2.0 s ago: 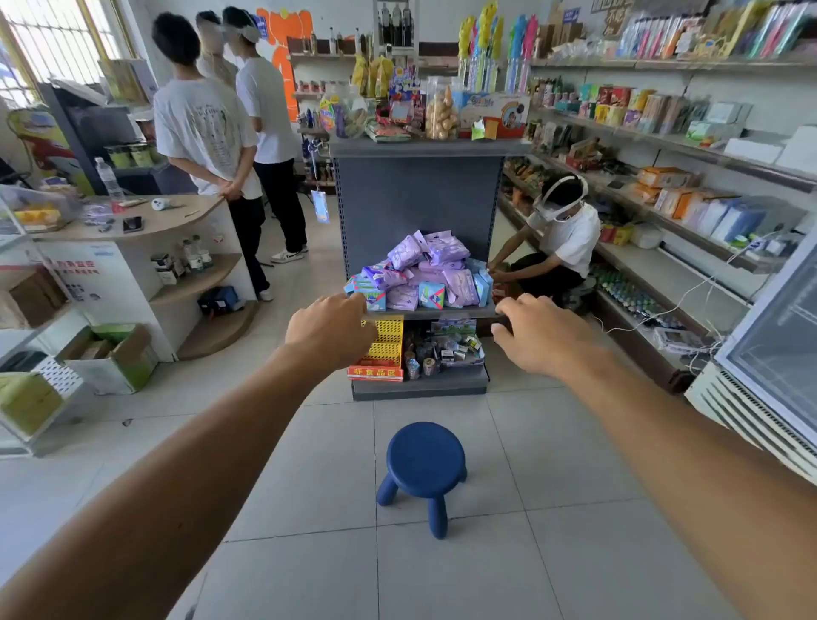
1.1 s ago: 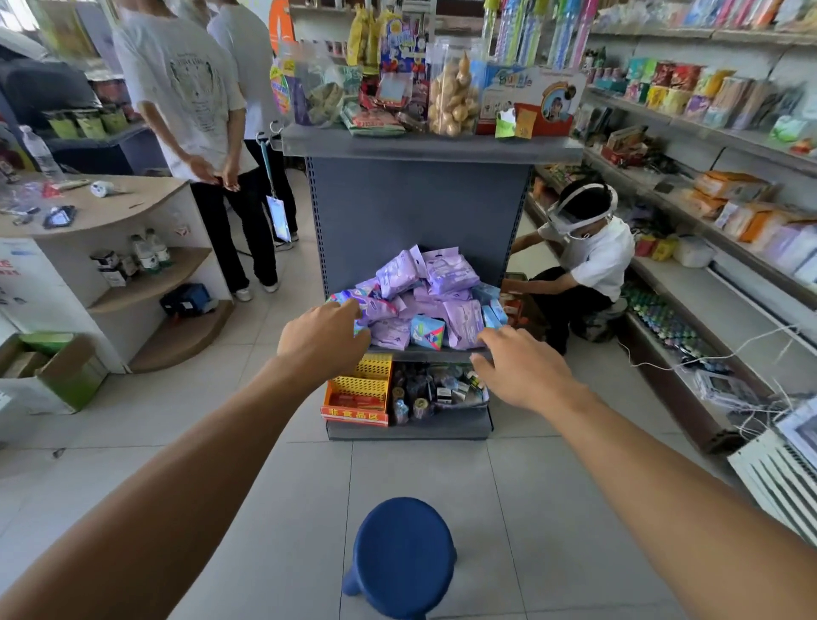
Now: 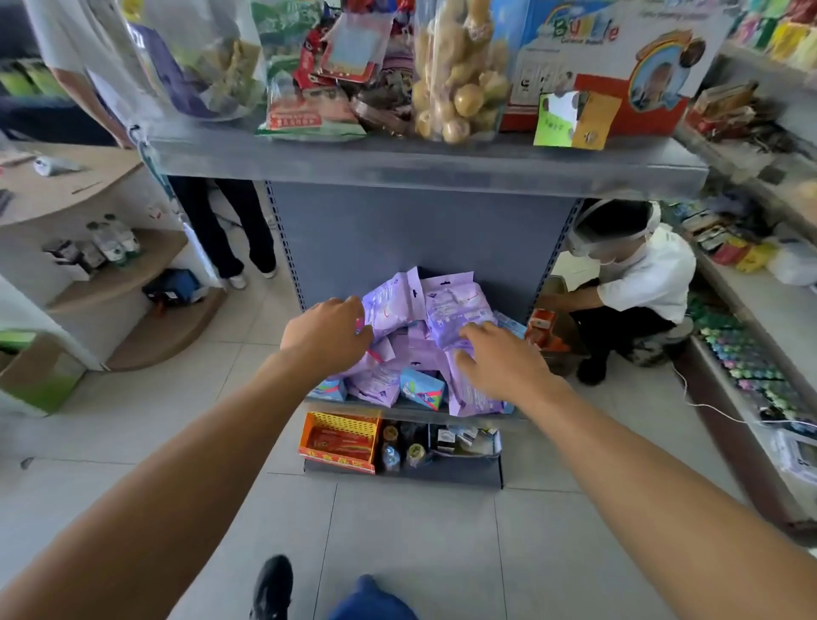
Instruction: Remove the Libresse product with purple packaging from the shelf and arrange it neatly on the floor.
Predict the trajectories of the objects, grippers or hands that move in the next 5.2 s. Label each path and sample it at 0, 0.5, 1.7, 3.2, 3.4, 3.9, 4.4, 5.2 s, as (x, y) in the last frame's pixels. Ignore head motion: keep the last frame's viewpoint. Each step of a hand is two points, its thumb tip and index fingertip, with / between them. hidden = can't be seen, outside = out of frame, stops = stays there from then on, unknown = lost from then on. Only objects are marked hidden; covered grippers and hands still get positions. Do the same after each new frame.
purple Libresse pack: (457, 307) (457, 307) (483, 314) (647, 555) (646, 563) (634, 562) stops
left hand: (367, 319)/(359, 309) (373, 284)/(373, 277) (473, 329)/(469, 325) (638, 533)/(637, 522) (632, 543)/(634, 532) (629, 529)/(631, 519) (630, 410)/(631, 405) (430, 332)/(427, 325)
right hand: (459, 348)/(463, 335) (423, 299)/(434, 293) (502, 327)/(503, 323) (654, 571)/(660, 585) (649, 579)/(656, 592) (644, 574)/(651, 584) (639, 435)/(644, 428) (472, 318)/(489, 310)

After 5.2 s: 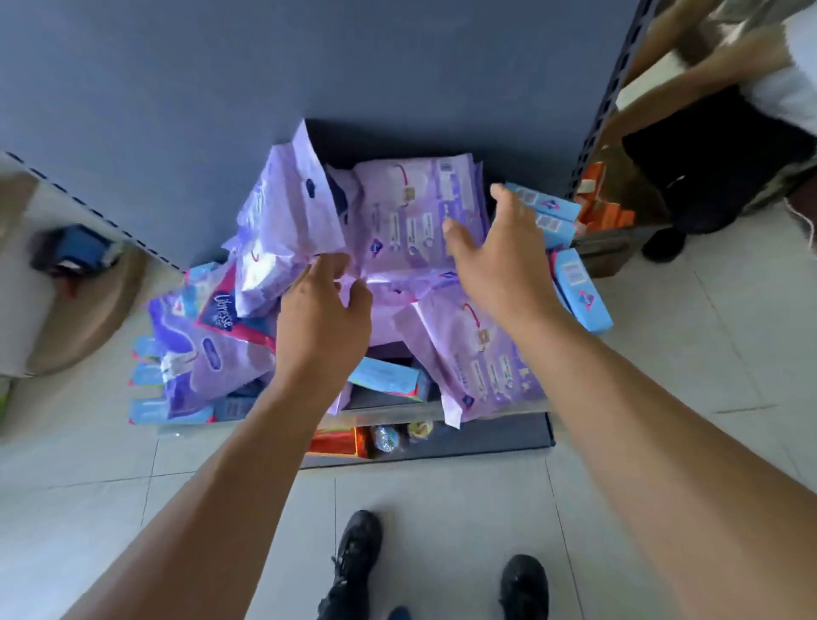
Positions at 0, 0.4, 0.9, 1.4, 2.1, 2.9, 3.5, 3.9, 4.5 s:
purple Libresse pack: (415, 215) (430, 223) (765, 294) outside outside (763, 516) stops
left hand: (355, 278)/(349, 260) (380, 264)/(376, 259) (713, 302)/(670, 242) outside outside/(816, 481) (791, 487)/(789, 471) outside (508, 296)/(507, 274) (205, 292)/(203, 269)
right hand: (451, 218)/(491, 188) (467, 239)/(471, 240) (770, 373)/(729, 353) outside outside outside outside (552, 323)/(555, 284) (251, 247)/(310, 206)

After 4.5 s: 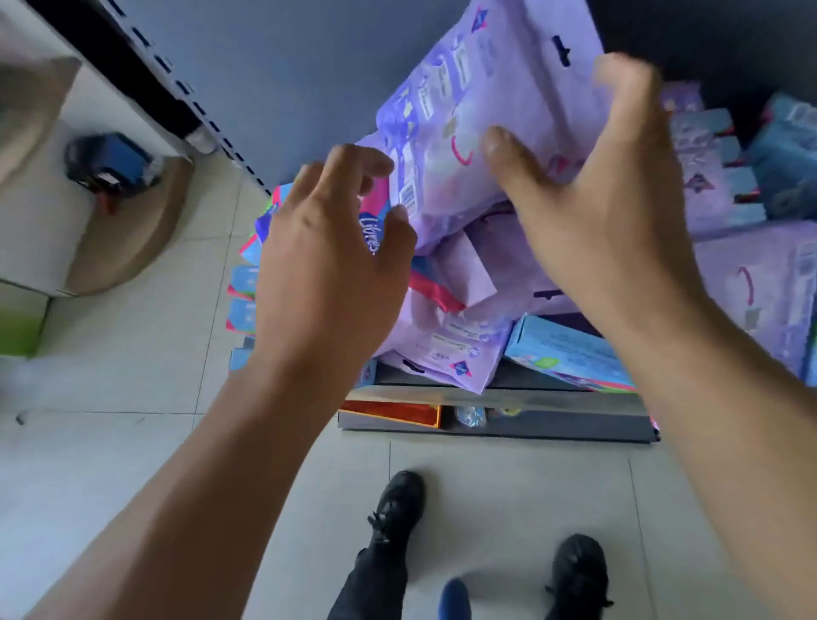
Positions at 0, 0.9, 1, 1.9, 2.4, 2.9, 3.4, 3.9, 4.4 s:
purple Libresse pack: (485, 112) outside outside outside outside (789, 558) (777, 541) (777, 533) (777, 533)
left hand: (393, 206)/(389, 168) outside outside outside outside (784, 532)/(777, 516) (768, 517)/(760, 496) outside outside
right hand: (492, 135)/(580, 76) outside outside outside outside (809, 590)/(802, 600) (792, 575)/(789, 584) outside outside

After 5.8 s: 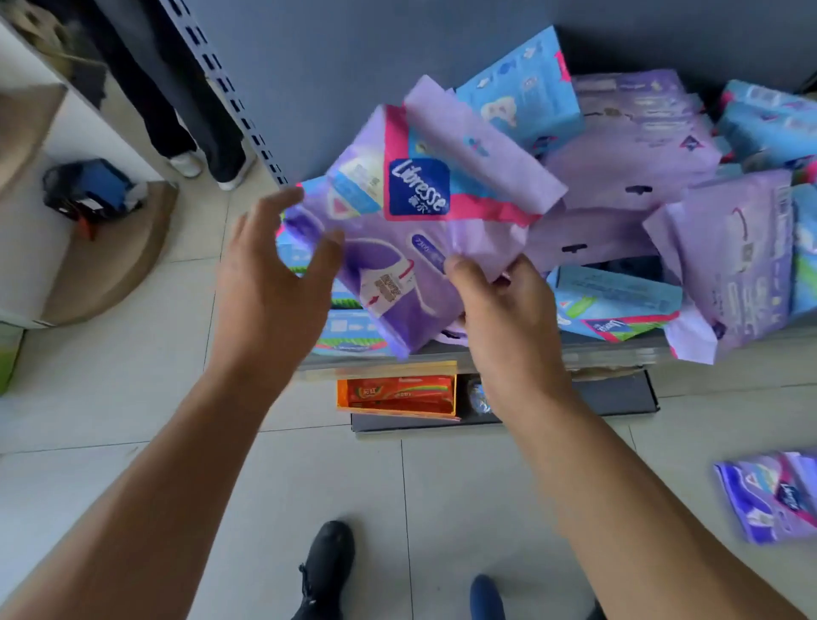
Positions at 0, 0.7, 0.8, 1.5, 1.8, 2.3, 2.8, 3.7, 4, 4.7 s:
purple Libresse pack: (419, 213) outside outside outside (807, 512) (788, 505) stops
purple Libresse pack: (632, 147) (632, 147) (632, 147) (632, 147) (632, 147) (632, 147) (632, 147) (632, 147) (632, 147) (615, 143)
left hand: (334, 229)/(305, 194) outside outside outside outside/(813, 469) (804, 488)/(791, 460) outside (658, 275)/(654, 257) (431, 273)/(430, 254) (522, 243)/(517, 220)
right hand: (448, 255)/(454, 258) outside outside outside outside outside outside (710, 298)/(705, 253) (461, 295)/(466, 250) (592, 221)/(616, 151)

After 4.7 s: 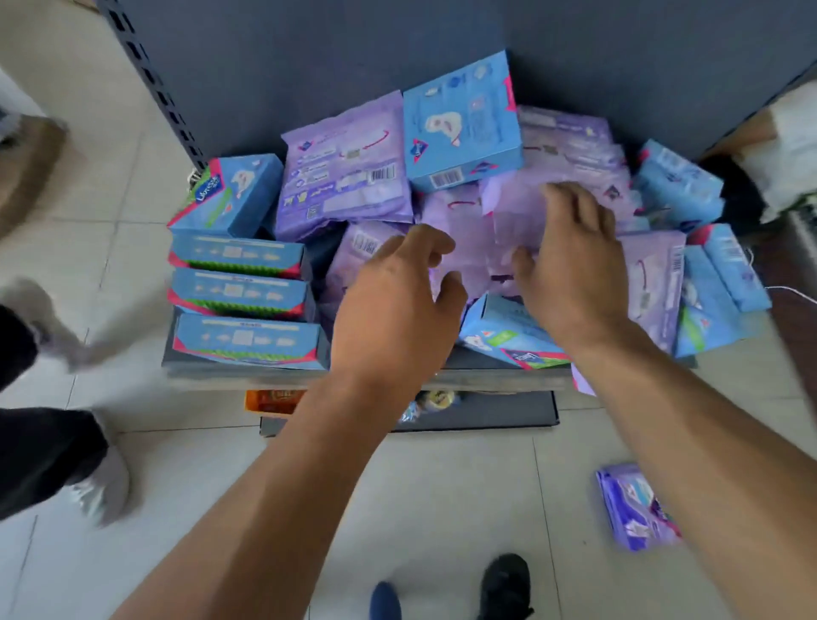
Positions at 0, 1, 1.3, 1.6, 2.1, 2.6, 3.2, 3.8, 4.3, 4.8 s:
purple Libresse pack: (549, 179) (754, 207) (784, 371) outside (775, 566) (632, 536) (593, 515) (580, 519) stops
purple Libresse pack: (648, 291) (648, 291) (648, 291) (648, 291) (648, 291) (648, 291) (648, 291) (648, 291) (648, 291) (631, 299)
left hand: (452, 270)/(450, 245) (769, 291)/(706, 228) (790, 395)/(763, 350) outside (772, 541)/(751, 507) (630, 512)/(621, 491) (584, 499)/(579, 475) (788, 445)/(787, 430) (637, 376)/(631, 352) (555, 332)/(552, 303)
right hand: (521, 252)/(549, 188) outside outside outside outside/(816, 613) (650, 564)/(646, 569) (603, 540)/(604, 548) (802, 473)/(798, 444) (674, 396)/(695, 338) (576, 380)/(619, 317)

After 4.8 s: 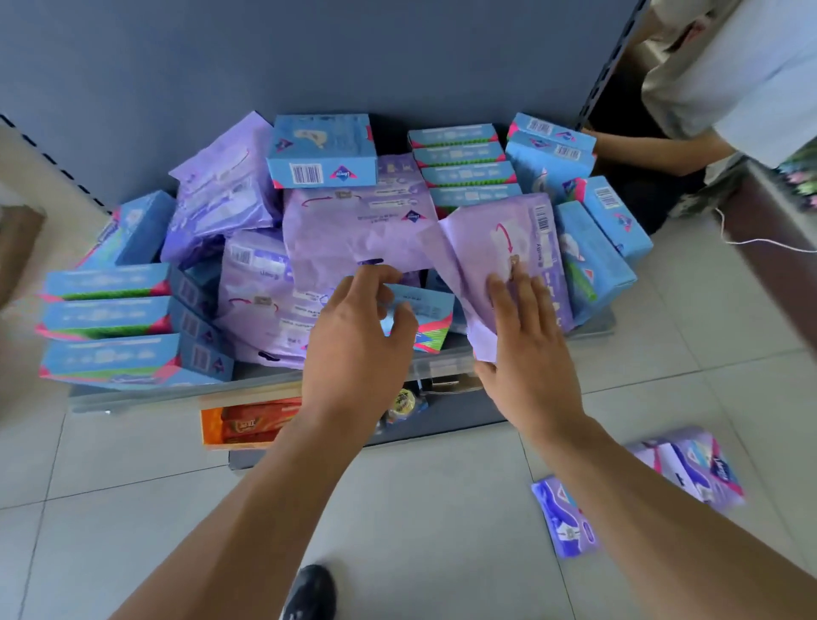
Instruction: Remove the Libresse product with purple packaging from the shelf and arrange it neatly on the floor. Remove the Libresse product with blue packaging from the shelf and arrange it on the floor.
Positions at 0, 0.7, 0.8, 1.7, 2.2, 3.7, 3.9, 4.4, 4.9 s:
purple Libresse pack: (500, 262) (569, 299) (585, 328) (719, 618) (621, 514) (581, 533) (581, 533) (581, 533) hidden
left hand: (401, 302)/(398, 275) (540, 280)/(483, 204) (562, 310)/(516, 240) (666, 578)/(647, 521) (594, 498)/(585, 473) (674, 384)/(671, 344) (542, 325)/(538, 281) (248, 385)/(234, 332) (86, 407)/(0, 316)
right hand: (478, 354)/(499, 283) (660, 288)/(660, 272) (660, 292)/(655, 271) outside (626, 541)/(628, 552) (706, 432)/(708, 387) (615, 359)/(617, 305) (352, 390)/(351, 324) (124, 400)/(136, 278)

